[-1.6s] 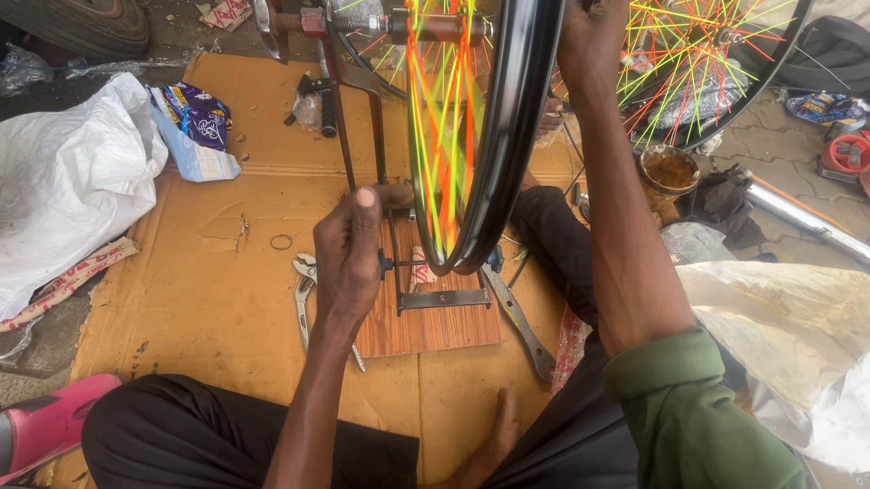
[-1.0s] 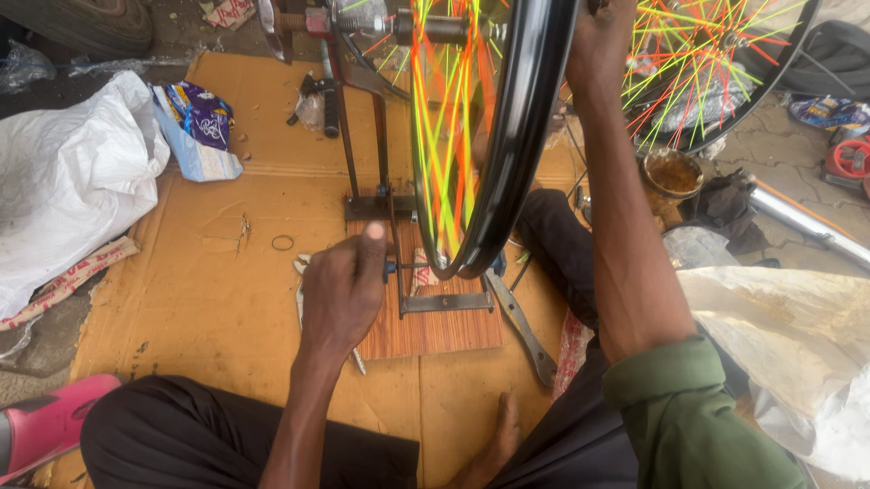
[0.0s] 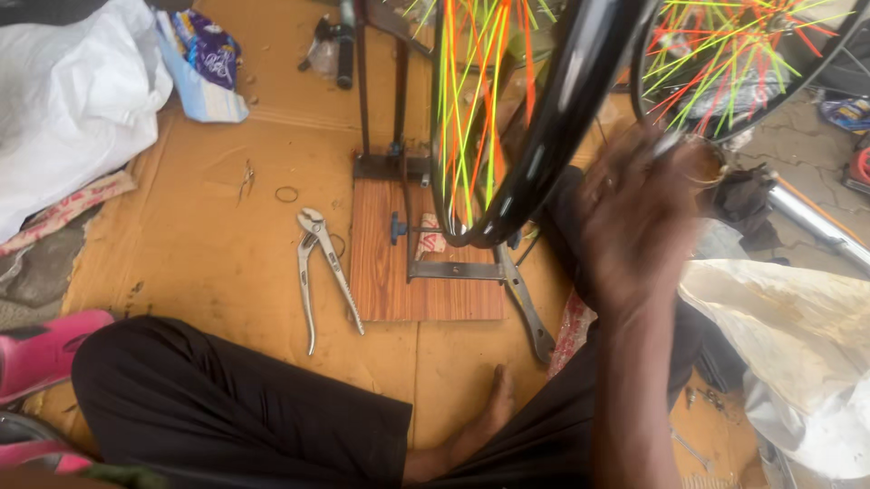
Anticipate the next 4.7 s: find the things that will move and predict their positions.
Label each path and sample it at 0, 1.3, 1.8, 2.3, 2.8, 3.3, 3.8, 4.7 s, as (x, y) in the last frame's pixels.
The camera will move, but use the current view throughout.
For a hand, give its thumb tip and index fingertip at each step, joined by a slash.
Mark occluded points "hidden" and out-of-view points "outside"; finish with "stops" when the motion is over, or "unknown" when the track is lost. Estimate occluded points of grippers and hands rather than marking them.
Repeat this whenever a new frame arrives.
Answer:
black bicycle wheel with neon yellow and orange spokes: hidden (535, 101) (539, 106) (538, 31) (530, 54) (528, 58) stops
round silver spoke key: (665, 144) (481, 304) (481, 304) (481, 304) (478, 304) (475, 308) (480, 306) (527, 270)
right hand: (688, 154)/(655, 163) (480, 113)/(476, 99) (495, 108)/(488, 97) (518, 289)/(515, 276) (476, 317)/(486, 278) (470, 323)/(474, 297) (472, 311)/(479, 298) (561, 222)/(511, 244)

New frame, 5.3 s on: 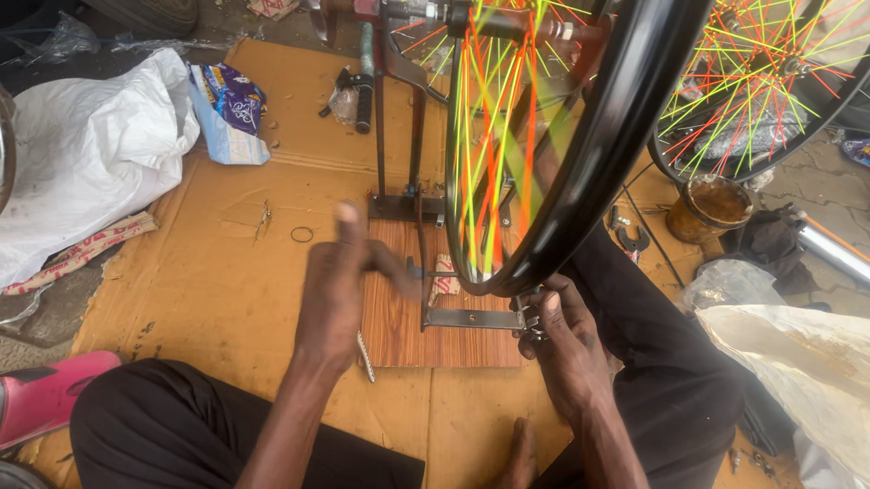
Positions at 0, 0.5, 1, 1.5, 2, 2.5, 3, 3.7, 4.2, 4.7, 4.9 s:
black bicycle wheel with neon yellow and orange spokes: (546, 109) (547, 97) (570, 84) (546, 97) (549, 102) (556, 101) (549, 96) (549, 96) (548, 96) (551, 91) (554, 89)
round silver spoke key: (533, 326) (536, 330) (514, 324) (504, 329) (498, 335) stops
left hand: (345, 224)/(399, 289) (349, 227)/(399, 279) (556, 100)/outside (444, 234)/(480, 233) (371, 242)/(396, 315) (483, 119)/(462, 48) (419, 169)/(464, 232) (535, 270)/(487, 279) (559, 242)/(508, 218) (570, 210)/(566, 176) (555, 219)/(546, 200)
right hand: (551, 289)/(529, 279) (554, 296)/(530, 291) (507, 332)/(509, 311) (503, 327)/(497, 317) (501, 329)/(493, 322) (499, 329)/(492, 327) (499, 329)/(494, 329) (498, 327)/(488, 332) (508, 321)/(492, 326) stops

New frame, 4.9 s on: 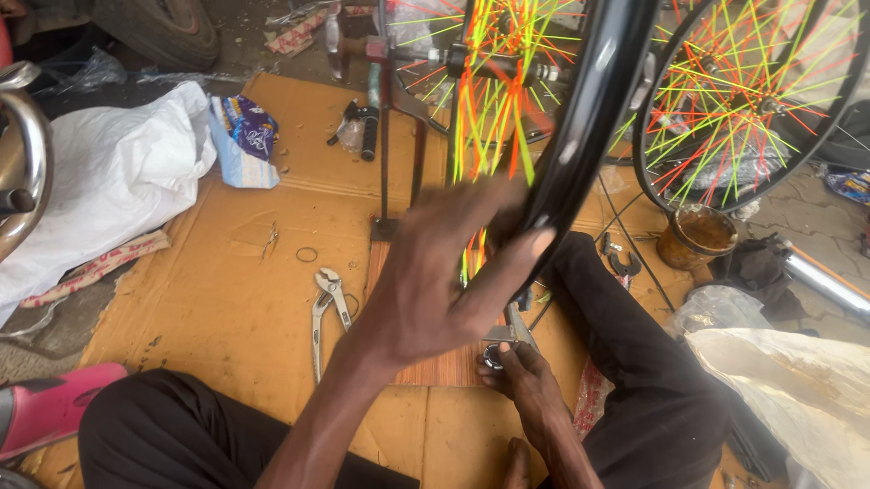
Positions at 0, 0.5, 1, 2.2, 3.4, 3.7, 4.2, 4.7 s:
black bicycle wheel with neon yellow and orange spokes: (537, 125) (519, 125) (496, 117) (531, 87) stops
round silver spoke key: (493, 357) (545, 301) (536, 242) hidden hidden hidden hidden hidden
left hand: (540, 238)/(533, 222) (475, 306)/(469, 286) (460, 313)/(454, 300) (492, 281)/(501, 243) (510, 269)/(488, 211) (509, 268)/(511, 254) (509, 269)/(509, 254) (510, 270)/(512, 260)
right hand: (504, 346)/(491, 350) (544, 310)/(543, 306) (520, 269)/(572, 220) (564, 68)/(557, 23) (553, 129)/(584, 71) (605, 56)/(550, 50) (506, 65)/(598, 82) (541, 63)/(552, 51)

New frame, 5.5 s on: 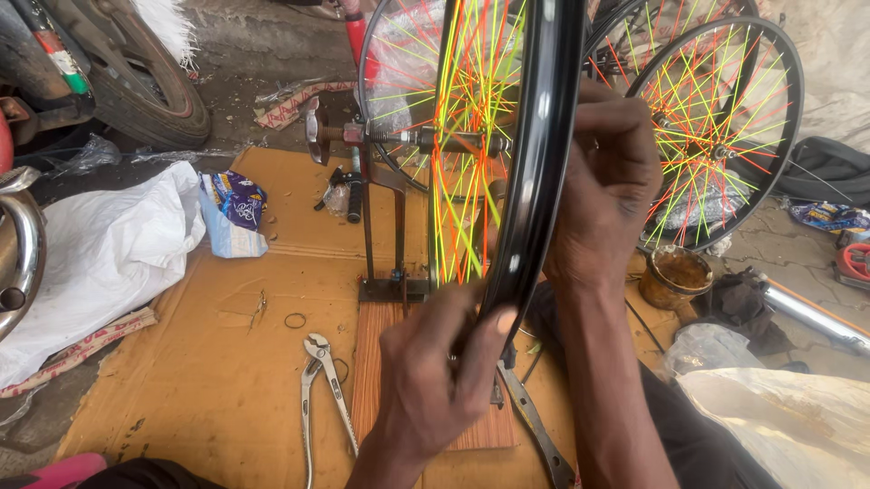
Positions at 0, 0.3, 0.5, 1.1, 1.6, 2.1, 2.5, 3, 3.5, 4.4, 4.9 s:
left hand: (504, 311)/(493, 295) (497, 324)/(485, 286) (494, 323)/(494, 302) (497, 328)/(494, 315) (500, 322)/(497, 303) (500, 319)/(497, 301) (515, 297)/(503, 280) (504, 305)/(502, 280) (505, 317)/(504, 290) (505, 317)/(503, 293) (517, 294)/(487, 241)
right hand: (544, 141)/(567, 136) (518, 162)/(511, 143) (531, 118)/(508, 118) (514, 175)/(560, 144) (487, 163)/(483, 127) (514, 137)/(536, 130) (535, 125)/(560, 123) (559, 85)/(513, 83) (491, 113)/(569, 120) (505, 149)/(538, 99) (559, 111)/(576, 85)

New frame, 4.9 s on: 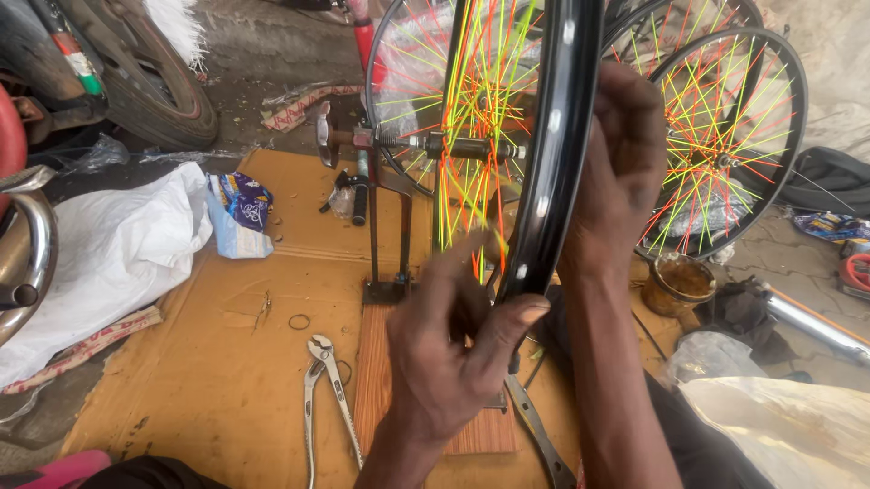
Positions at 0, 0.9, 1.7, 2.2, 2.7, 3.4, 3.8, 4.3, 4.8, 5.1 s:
left hand: (523, 300)/(494, 246) (505, 321)/(496, 274) (528, 324)/(476, 245) (509, 316)/(509, 289) (506, 322)/(507, 294) (506, 325)/(505, 305) (519, 310)/(510, 276) (512, 310)/(508, 268) (508, 317)/(503, 278) (506, 318)/(506, 277)
right hand: (566, 120)/(584, 94) (489, 112)/(569, 135) (551, 177)/(604, 127) (558, 106)/(536, 77) (533, 139)/(586, 129) (520, 153)/(525, 111) (523, 123)/(565, 100) (560, 103)/(520, 93) (492, 108)/(563, 128) (522, 142)/(573, 137)

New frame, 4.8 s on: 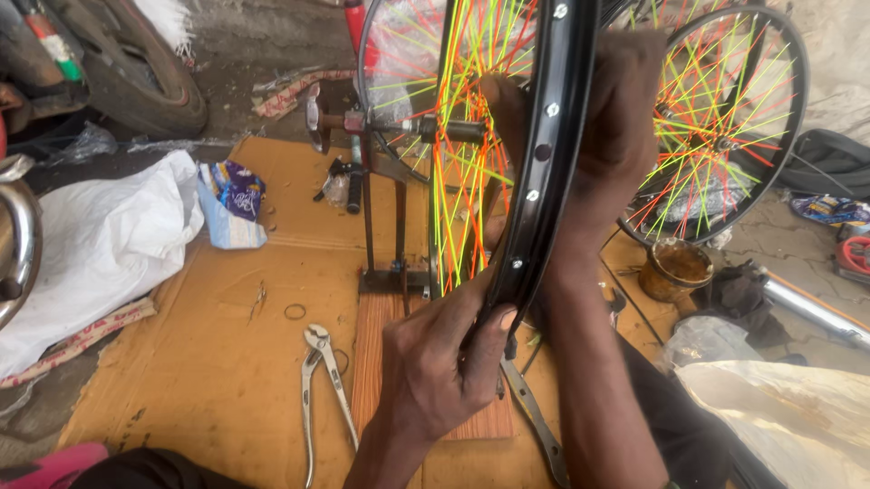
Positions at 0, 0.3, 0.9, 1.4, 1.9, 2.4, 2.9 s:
round silver spoke key: hidden hidden hidden (519, 93) (518, 106) (516, 118) (515, 130)
left hand: (503, 306)/(498, 266) (501, 306)/(501, 265) (501, 312)/(493, 267) (502, 309)/(499, 275) (501, 319)/(499, 285) (499, 325)/(498, 290) (499, 322)/(499, 296)
right hand: (485, 91)/(558, 110) (517, 126)/(569, 120) (521, 144)/(533, 96) (554, 127)/(586, 95) (493, 131)/(566, 125) (490, 129)/(490, 123) (508, 125)/(542, 94)

